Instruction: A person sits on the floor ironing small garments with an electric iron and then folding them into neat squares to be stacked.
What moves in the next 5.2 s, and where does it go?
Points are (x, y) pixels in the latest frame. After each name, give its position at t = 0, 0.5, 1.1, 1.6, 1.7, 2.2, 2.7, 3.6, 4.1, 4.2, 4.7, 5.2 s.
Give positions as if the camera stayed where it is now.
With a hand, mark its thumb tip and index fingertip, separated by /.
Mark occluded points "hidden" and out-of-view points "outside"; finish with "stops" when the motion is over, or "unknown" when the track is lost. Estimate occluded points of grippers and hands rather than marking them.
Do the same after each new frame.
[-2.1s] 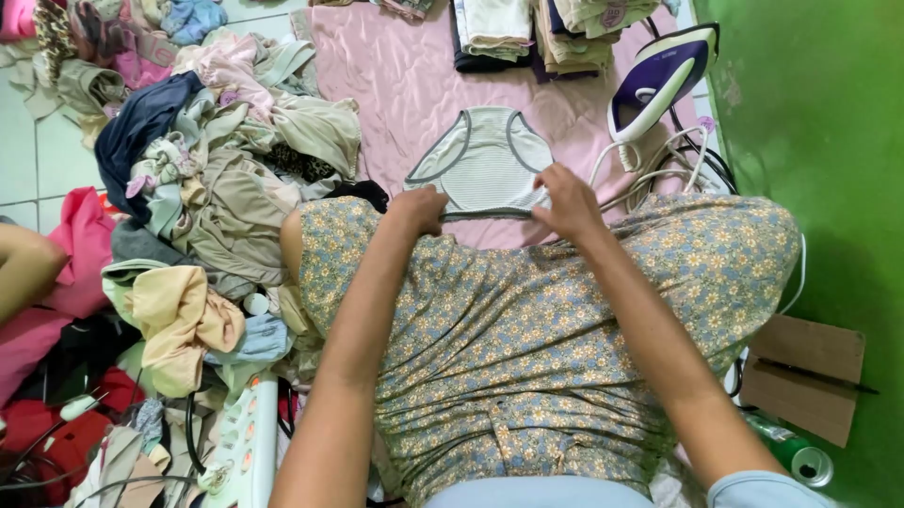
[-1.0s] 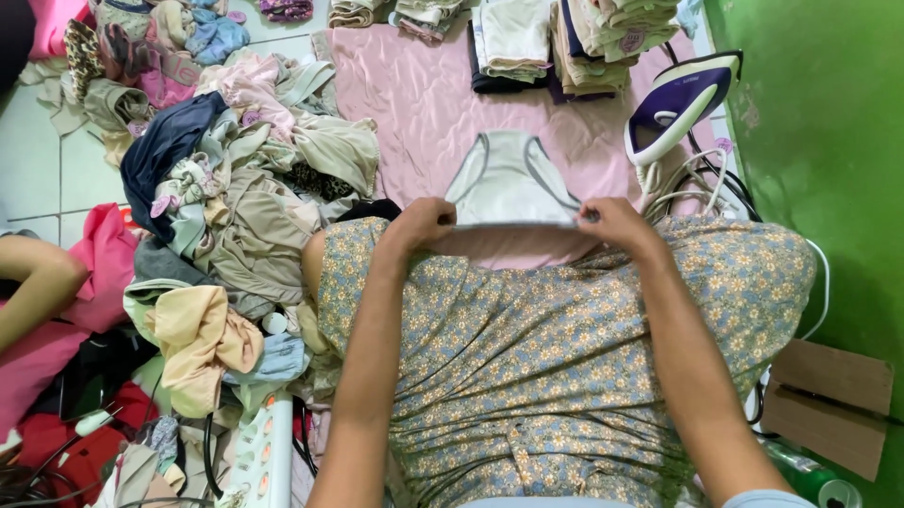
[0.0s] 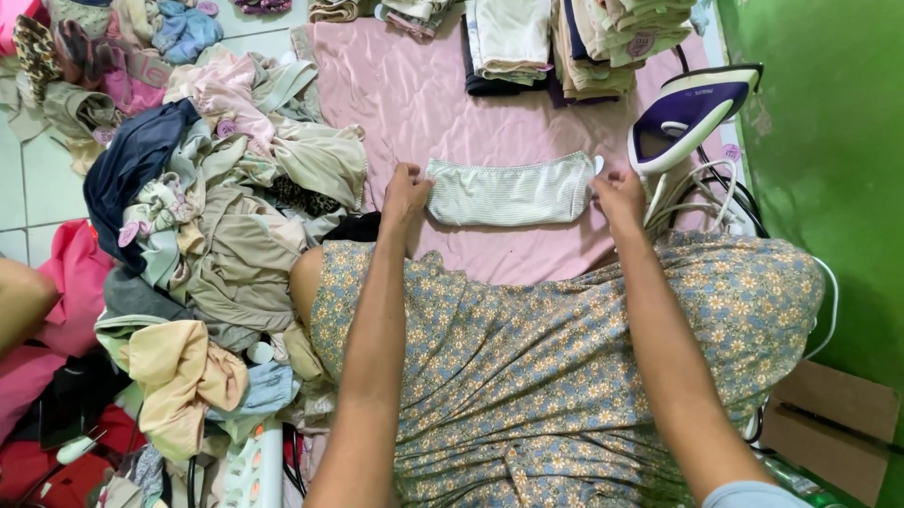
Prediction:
striped white underwear with gray trim: (508, 192) (512, 198) (511, 213) (506, 215) (500, 222) (484, 217) stops
purple and white electric iron: (689, 116) (689, 116) (689, 116) (689, 116) (689, 116) (704, 104) (561, 206) (565, 200) (499, 198) (499, 207) (490, 205) (479, 211)
left hand: (431, 181)/(417, 172) (419, 207)/(413, 200) (418, 209)/(414, 196) (435, 219)/(430, 204) (424, 214)/(419, 199) (432, 201)/(415, 195) (423, 205)/(419, 197) (416, 210)/(419, 205) (414, 206)/(419, 203) (411, 204)/(417, 202) (412, 198)/(413, 196) (410, 198)/(411, 195)
right hand: (594, 182)/(611, 173) (605, 205)/(619, 191) (614, 205)/(622, 187) (596, 189)/(605, 170) (627, 180)/(640, 177) (678, 133)/(685, 134) (553, 201)/(581, 188) (546, 189)/(585, 180) (481, 195)/(513, 184) (480, 207)/(509, 189) (467, 202)/(504, 190) (464, 215)/(495, 193)

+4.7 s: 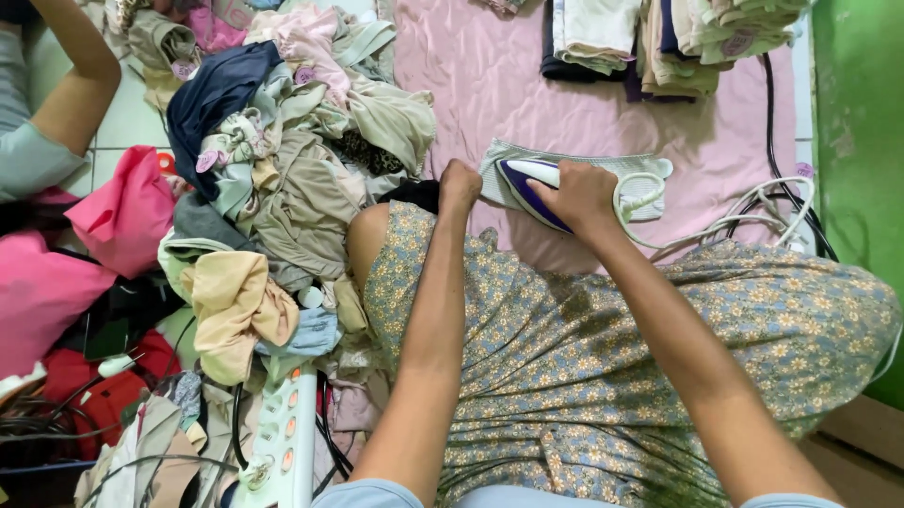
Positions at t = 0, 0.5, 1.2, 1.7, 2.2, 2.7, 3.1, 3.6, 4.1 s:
striped white underwear with gray trim: (565, 167) (565, 167) (565, 167) (565, 167) (565, 167) (565, 167) (565, 167) (565, 167) (594, 176)
purple and white electric iron: (551, 192) (539, 197) (544, 188) (619, 204) (779, 128) (782, 141) (762, 140) (750, 134) (754, 129)
right hand: (529, 185)/(567, 180) (524, 198)/(558, 181) (526, 175)/(563, 173) (607, 188)/(645, 189) (782, 146)/(801, 125) (751, 176)/(773, 158) (747, 173)/(771, 147) (726, 166)/(779, 153) (553, 182)/(559, 152)

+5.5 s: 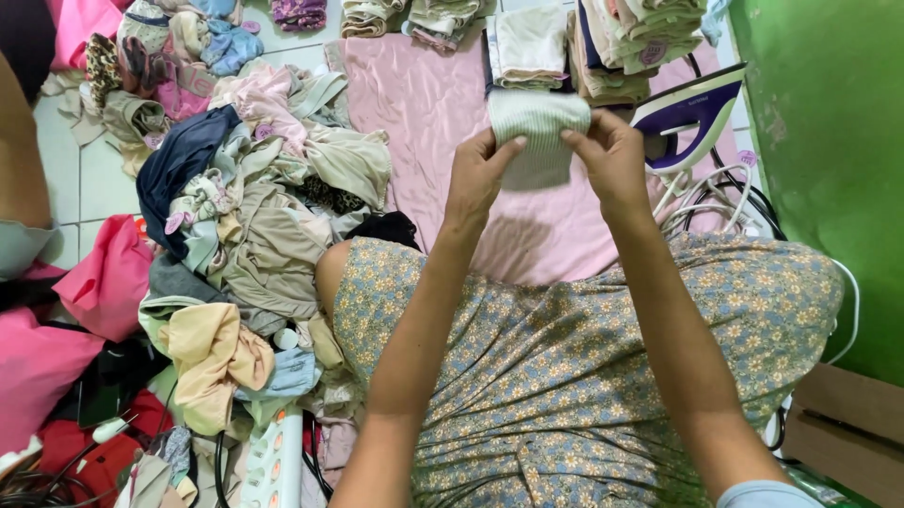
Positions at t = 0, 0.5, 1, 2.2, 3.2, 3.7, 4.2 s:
striped white underwear with gray trim: (537, 130) (522, 178) (521, 186) (541, 213) (540, 206) (536, 199) (536, 196)
left hand: (525, 145)/(523, 135) (515, 220)/(508, 219) (499, 230)/(497, 238) (519, 190)/(513, 194) (512, 186)/(508, 201) (508, 197)/(502, 194) (530, 195)/(511, 172)
right hand: (556, 138)/(563, 121) (550, 215)/(551, 220) (552, 222)/(564, 212) (556, 216)/(562, 214) (558, 197)/(564, 199) (555, 189)/(567, 184) (550, 198)/(563, 170)

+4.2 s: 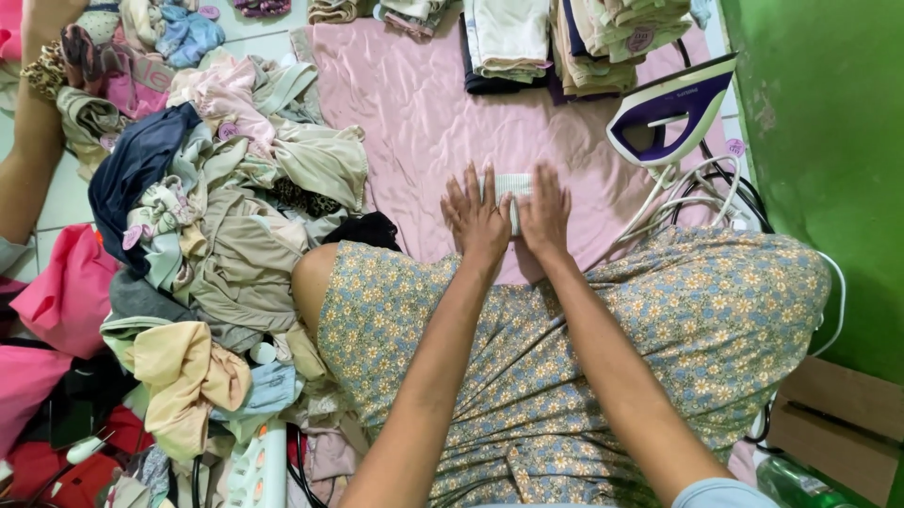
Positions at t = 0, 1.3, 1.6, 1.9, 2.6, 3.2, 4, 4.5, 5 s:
striped white underwear with gray trim: (510, 195) (491, 217) (491, 217) (491, 217) (491, 217) (491, 217) (504, 203) (491, 196) (490, 194)
purple and white electric iron: (671, 113) (551, 207) (547, 200) (539, 206) (524, 211) (598, 180) (608, 175) (601, 174) (585, 179)
left hand: (507, 190)/(487, 166) (485, 196)/(478, 197) (483, 236)/(480, 237) (478, 241)/(479, 239) (463, 240)/(467, 238) (463, 238)/(464, 235) (527, 192)/(518, 196) (478, 206)/(477, 207) (462, 200)/(467, 211)
right hand: (529, 192)/(541, 161) (541, 195)/(566, 186) (529, 187)/(559, 178) (525, 206)/(553, 191) (504, 211)/(532, 193) (578, 153)/(613, 160) (593, 149)/(631, 156) (591, 147)/(628, 151) (566, 173)/(603, 167)

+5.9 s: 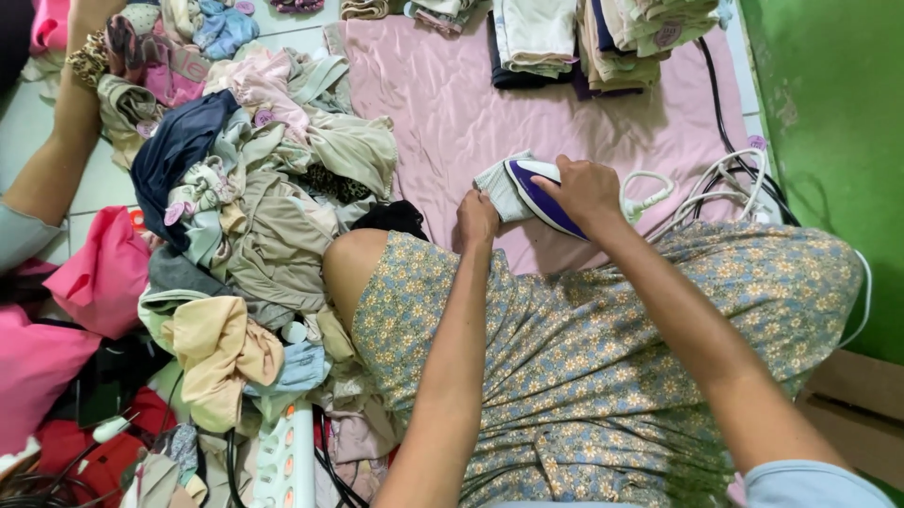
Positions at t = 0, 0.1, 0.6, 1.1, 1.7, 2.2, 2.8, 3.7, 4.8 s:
striped white underwear with gray trim: (501, 190) (501, 190) (501, 190) (501, 190) (517, 176) outside (544, 7) (549, 20) (549, 20)
purple and white electric iron: (554, 195) (558, 200) (581, 203) (725, 92) (734, 95) (731, 80) (736, 75) (735, 105) (731, 90)
left hand: (484, 198)/(487, 205) (485, 198)/(488, 206) (485, 197)/(487, 204) (481, 197)/(489, 211) (502, 176)/(502, 173) outside (530, 41)/(553, 6) (419, 207)/(410, 189) (334, 78)/(327, 94)
right hand: (535, 181)/(566, 178) (539, 184)/(571, 178) (568, 173)/(598, 181) (707, 111)/(729, 96) (679, 138)/(686, 127) (677, 135)/(684, 124) (679, 136)/(688, 121) (679, 142)/(702, 133) (668, 184)/(700, 175)

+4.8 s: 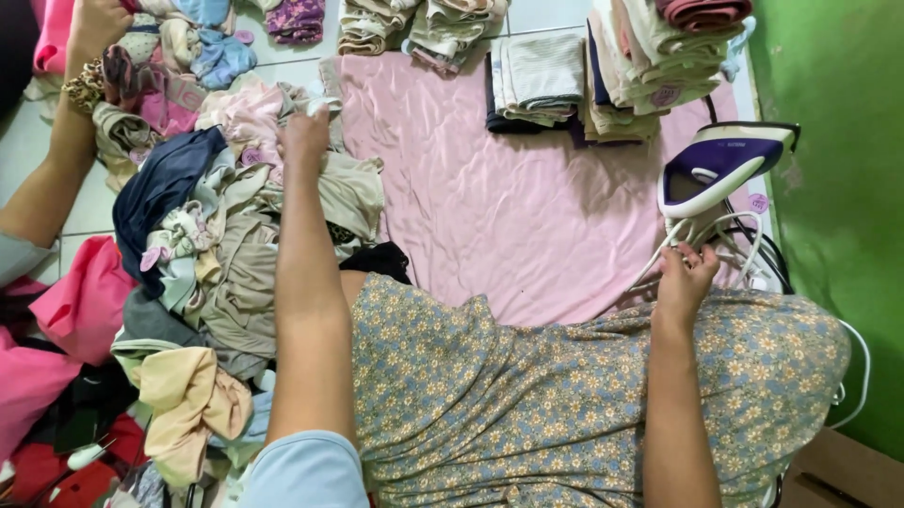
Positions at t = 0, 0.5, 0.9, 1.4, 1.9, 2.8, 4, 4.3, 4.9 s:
purple and white electric iron: (722, 167) (722, 167) (722, 167) (722, 167) (722, 167) (722, 167) (584, 233) (540, 242) (529, 260)
pale green underwear: (311, 107) (288, 89) (531, 271) (640, 287) (561, 259) (523, 237) (514, 237) (494, 237) (494, 229)
left hand: (325, 112)/(319, 126) (263, 85)/(281, 66) (501, 240)/(503, 243) (481, 288)/(486, 285) (443, 200)/(458, 188) (428, 276)/(432, 275) (422, 258)/(421, 259) (421, 255)/(419, 255) outside
right hand: (666, 251)/(702, 243) (718, 267)/(746, 246) (572, 238)/(605, 146) (757, 250)/(763, 221) (720, 225)/(717, 195) (621, 275)/(662, 262) (581, 226)/(607, 215) (515, 221)/(552, 216) (508, 251)/(541, 236)

